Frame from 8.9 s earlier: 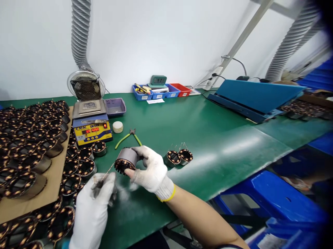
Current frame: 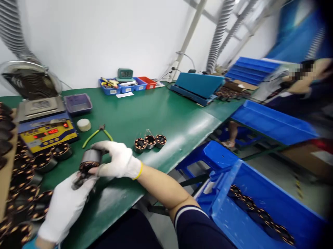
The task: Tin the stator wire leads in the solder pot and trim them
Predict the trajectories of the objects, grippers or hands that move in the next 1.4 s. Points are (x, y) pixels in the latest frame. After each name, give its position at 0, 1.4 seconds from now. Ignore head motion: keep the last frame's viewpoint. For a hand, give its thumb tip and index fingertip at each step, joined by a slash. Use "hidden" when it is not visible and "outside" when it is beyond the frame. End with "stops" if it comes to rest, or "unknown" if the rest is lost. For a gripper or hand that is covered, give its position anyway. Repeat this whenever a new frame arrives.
left hand: (94, 176)/(89, 185) (82, 176)/(79, 179)
right hand: (87, 174)/(89, 148) (86, 169)/(95, 144)

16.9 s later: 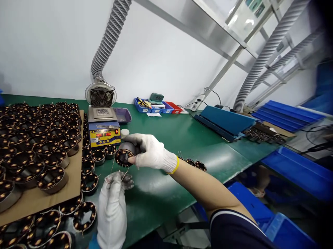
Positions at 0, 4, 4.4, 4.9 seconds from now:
copper-wound stator: (125, 154) (110, 105) (106, 106) (103, 107)
left hand: (117, 177)/(117, 173) (120, 170)/(121, 168) (118, 167)/(127, 168) (124, 168)/(129, 169)
right hand: (126, 162)/(121, 140) (107, 108)/(109, 100) (103, 110)/(104, 102) (100, 111)/(102, 103)

